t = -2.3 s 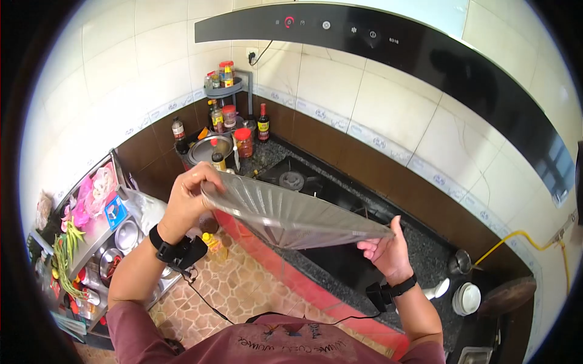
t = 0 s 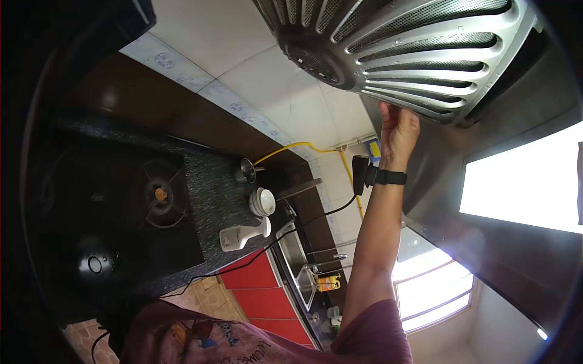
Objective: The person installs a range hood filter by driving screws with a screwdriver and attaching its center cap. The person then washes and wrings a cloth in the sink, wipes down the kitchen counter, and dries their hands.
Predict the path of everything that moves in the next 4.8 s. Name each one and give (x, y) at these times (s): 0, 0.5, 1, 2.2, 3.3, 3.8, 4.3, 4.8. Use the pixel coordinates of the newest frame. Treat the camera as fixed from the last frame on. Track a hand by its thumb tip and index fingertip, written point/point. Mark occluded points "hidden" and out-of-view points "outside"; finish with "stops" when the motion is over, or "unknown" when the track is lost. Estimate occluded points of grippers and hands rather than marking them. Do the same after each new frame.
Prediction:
slotted metal range hood filter: hidden hidden outside outside outside (431, 3) outside outside

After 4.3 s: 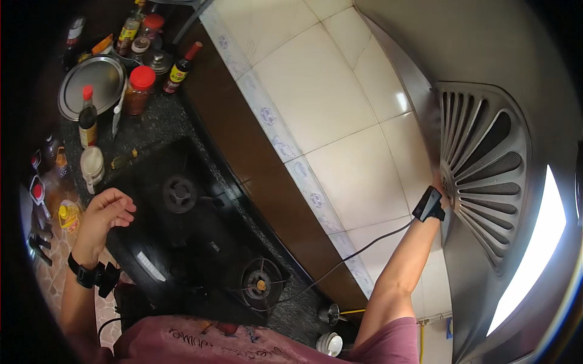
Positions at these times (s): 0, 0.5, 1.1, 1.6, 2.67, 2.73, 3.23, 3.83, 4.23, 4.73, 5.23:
slotted metal range hood filter: (481, 171) (480, 171) (481, 173) (480, 179) (487, 160) stops
yellow and black screwdriver: (124, 158) (124, 158) (124, 158) (124, 158) (124, 158) (124, 158) (124, 158) (124, 158) (128, 151) (134, 142) (290, 74)
left hand: (124, 195)/(127, 200) (93, 217)/(99, 220) (64, 220)/(70, 223) (69, 213)/(75, 216) (107, 268)/(112, 266) (105, 272)/(111, 270) (118, 287)/(124, 286) (105, 223)/(107, 228) (132, 157)/(132, 155) (126, 152)/(129, 138) (262, 90)/(277, 74)
right hand: (465, 185)/(461, 169) (456, 158)/(456, 135) (445, 127)/(444, 102) (444, 127)/(443, 106) (466, 221)/(468, 204) (466, 220)/(468, 204) (463, 208)/(466, 195) (454, 206)/(445, 192) (415, 151)/(404, 123) (430, 97)/(424, 94) (437, 89)/(434, 86)

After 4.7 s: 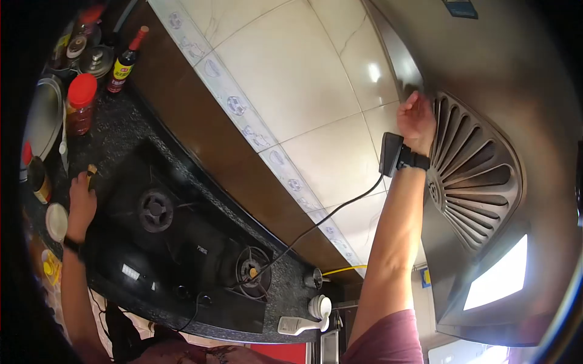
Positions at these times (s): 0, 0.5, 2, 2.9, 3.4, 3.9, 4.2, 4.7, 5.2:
yellow and black screwdriver: (91, 173) (306, 114) (377, 102) (381, 112) (396, 105) (395, 101) (394, 96) (387, 106) (371, 178)
left hand: (87, 189)/(85, 172) (272, 146)/(286, 112) (365, 112)/(371, 95) (359, 94)/(380, 126) (387, 104)/(383, 119) (373, 114)/(383, 97) (367, 104)/(389, 92) (364, 124)/(382, 101) (374, 187)/(357, 198)
right hand: (423, 96)/(419, 92) (431, 87)/(429, 83) (432, 89)/(427, 83) (429, 90)/(426, 84) (436, 99)/(433, 88) (423, 97)/(416, 86) (419, 91)/(416, 81) (411, 98)/(409, 88) (396, 156)/(392, 144)

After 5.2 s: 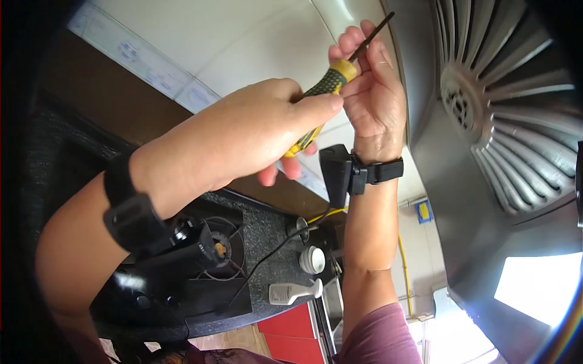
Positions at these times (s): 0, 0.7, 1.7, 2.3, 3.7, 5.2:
yellow and black screwdriver: (335, 80) (393, 140) (394, 134) (388, 128) (388, 131) (391, 132)
left hand: (346, 98)/(314, 129) (394, 153)/(370, 152) (390, 144)/(372, 137) (382, 143)/(370, 133) (379, 142)/(373, 132) (367, 119)/(386, 140)
right hand: (384, 45)/(370, 27) (436, 102)/(430, 94) (437, 97)/(432, 89) (435, 99)/(430, 92) (437, 96)/(435, 93) (427, 106)/(429, 96)

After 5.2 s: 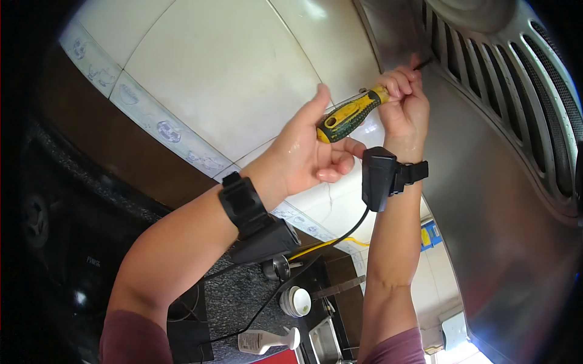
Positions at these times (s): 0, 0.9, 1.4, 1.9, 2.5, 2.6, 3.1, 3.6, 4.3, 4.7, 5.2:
yellow and black screwdriver: (366, 104) (388, 105) hidden hidden hidden hidden hidden hidden hidden hidden hidden
left hand: (321, 82)/(360, 118) (373, 143)/(364, 120) unknown
right hand: (417, 69)/(416, 55) (412, 84)/(391, 64) unknown

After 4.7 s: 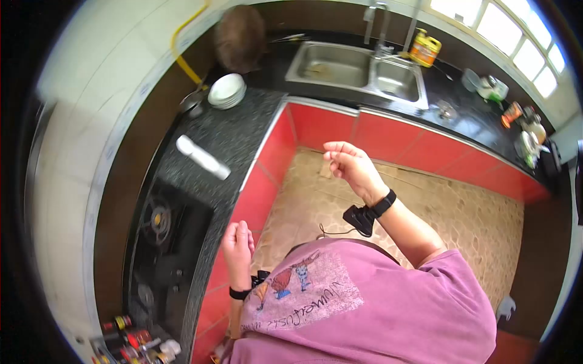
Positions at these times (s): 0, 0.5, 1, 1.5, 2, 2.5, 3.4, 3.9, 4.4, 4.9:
clear round filter cap: (445, 111) (445, 111) (447, 118) (404, 77) (352, 82) (336, 78) (345, 66) (285, 121) (201, 306) (83, 297)
left hand: (242, 220)/(247, 234) (334, 87)/(333, 95) (366, 57)/(365, 63) (351, 60)/(352, 66) (295, 61)/(296, 66) (288, 61)/(288, 65) (307, 80)/(309, 88) (278, 159)/(266, 164) (202, 327)/(191, 300) (81, 318)/(78, 296)
right hand: (332, 154)/(326, 147) (437, 111)/(433, 112) (452, 124)/(447, 129) (407, 80)/(409, 81) (355, 80)/(356, 78) (339, 81)/(336, 85) (347, 71)/(346, 69) (292, 115)/(278, 113) (203, 271)/(195, 264) (199, 212)/(200, 208)

